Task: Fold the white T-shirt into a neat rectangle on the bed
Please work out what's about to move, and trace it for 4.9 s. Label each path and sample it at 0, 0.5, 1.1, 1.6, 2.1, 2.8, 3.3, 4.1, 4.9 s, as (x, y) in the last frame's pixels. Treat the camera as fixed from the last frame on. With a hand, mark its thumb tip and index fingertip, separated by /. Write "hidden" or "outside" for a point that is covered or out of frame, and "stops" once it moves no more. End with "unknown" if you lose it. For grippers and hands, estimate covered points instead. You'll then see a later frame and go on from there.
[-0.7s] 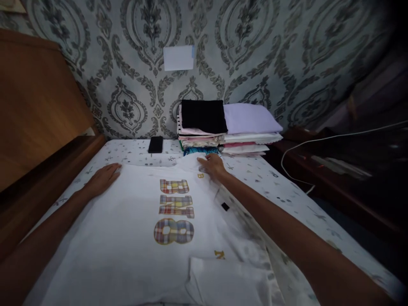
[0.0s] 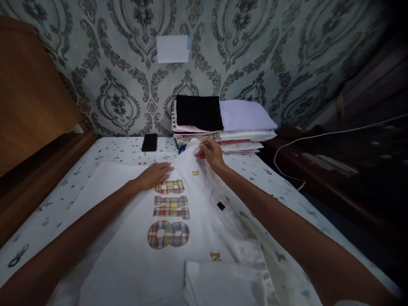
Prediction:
white T-shirt with plaid letters: (159, 223) (159, 223) (159, 222) (158, 223) (159, 223) (159, 223) (160, 224) (153, 241) (158, 212)
left hand: (169, 175)/(173, 169) (193, 163)/(191, 157) (192, 151)/(188, 149) (184, 153)/(184, 144) (198, 186)/(203, 179) (113, 166)/(116, 163) (107, 164)/(106, 164) (72, 202)/(77, 203) unknown
right hand: (197, 141)/(201, 144) (201, 165)/(205, 156) (216, 173)/(217, 166) (219, 167)/(215, 167) (212, 162)/(209, 162) (201, 149)/(205, 156) (202, 145)/(201, 145) (237, 219)/(226, 216) (228, 162)/(228, 165)

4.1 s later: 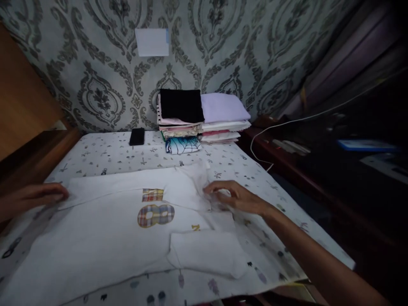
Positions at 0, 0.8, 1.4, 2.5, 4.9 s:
white T-shirt with plaid letters: (143, 219) (149, 199) (150, 199) (151, 205) (148, 184)
right hand: (212, 193)/(205, 193) (209, 150)/(209, 152) (193, 165)/(191, 157) (221, 197)/(218, 198) (218, 182)/(215, 175)

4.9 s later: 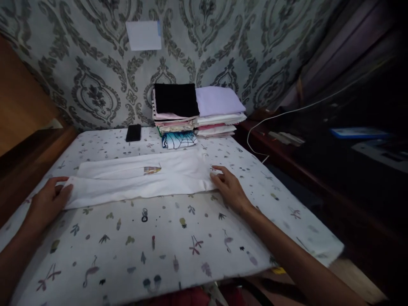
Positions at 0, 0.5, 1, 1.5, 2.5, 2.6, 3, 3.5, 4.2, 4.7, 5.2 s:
left hand: (73, 184)/(70, 180) (72, 180)/(68, 177) (75, 178)/(73, 178) (70, 179)/(69, 172) (103, 196)/(109, 179) (102, 196)/(108, 178) (106, 180)/(110, 169) (103, 182)/(109, 168) (143, 182)/(147, 170) (142, 177)/(143, 167) (112, 167)/(109, 164)
right hand: (211, 172)/(209, 167) (213, 174)/(212, 169) (202, 158)/(205, 167) (197, 154)/(195, 155) (186, 183)/(185, 169) (186, 183)/(185, 169) (169, 171)/(172, 159) (172, 171)/(173, 159) stops

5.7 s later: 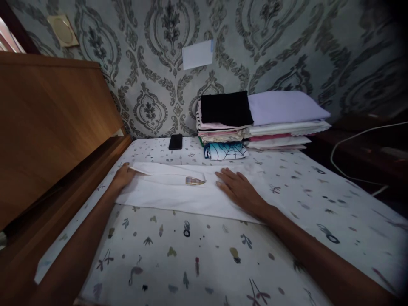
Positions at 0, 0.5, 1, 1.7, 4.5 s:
left hand: (134, 166)/(132, 161) (151, 171)/(149, 164) (146, 164)/(146, 163) (161, 174)/(165, 171) (124, 183)/(126, 178)
right hand: (218, 183)/(215, 174) (227, 179)/(226, 171) (255, 164)/(250, 162) (247, 171)/(245, 167) (252, 184)/(253, 186)

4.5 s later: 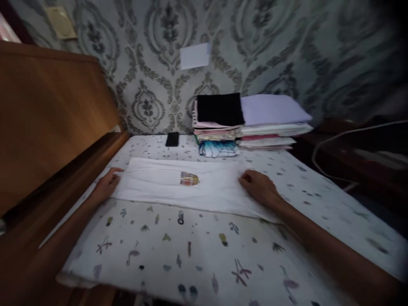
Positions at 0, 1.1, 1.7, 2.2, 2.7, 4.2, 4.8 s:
white T-shirt with plaid letters: (185, 184) (183, 185) (186, 183) (184, 185) (200, 185) (202, 185) (203, 184)
left hand: (119, 177)/(121, 172) (132, 176)/(133, 167) (125, 166)/(122, 170) (131, 166)/(127, 166) (167, 149)/(161, 146) (147, 203)/(154, 196) (178, 184)/(178, 187)
right hand: (240, 179)/(240, 181) (218, 184)/(217, 173) (187, 193)/(181, 188) (119, 199)/(116, 194) (159, 193)/(158, 185) (196, 193)/(195, 189) (196, 198)/(193, 189)

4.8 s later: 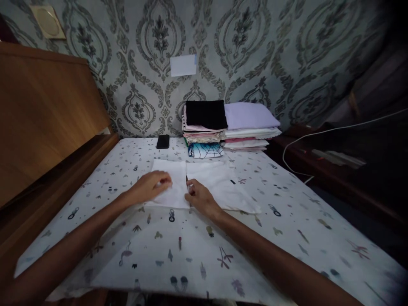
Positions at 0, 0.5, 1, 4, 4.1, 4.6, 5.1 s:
white T-shirt with plaid letters: (194, 183) (198, 185) (198, 185) (230, 185) stops
left hand: (172, 183)/(171, 186) (182, 160)/(182, 161) (164, 157)/(162, 159) (242, 189)/(237, 177) (242, 196)/(239, 182) (216, 171)/(213, 163) (218, 182)/(216, 171)
right hand: (188, 196)/(185, 187) (191, 194)/(185, 182) (174, 170)/(175, 162) (249, 163)/(246, 159) (249, 166)/(242, 159) (234, 175)/(231, 168) (243, 176)/(241, 168)

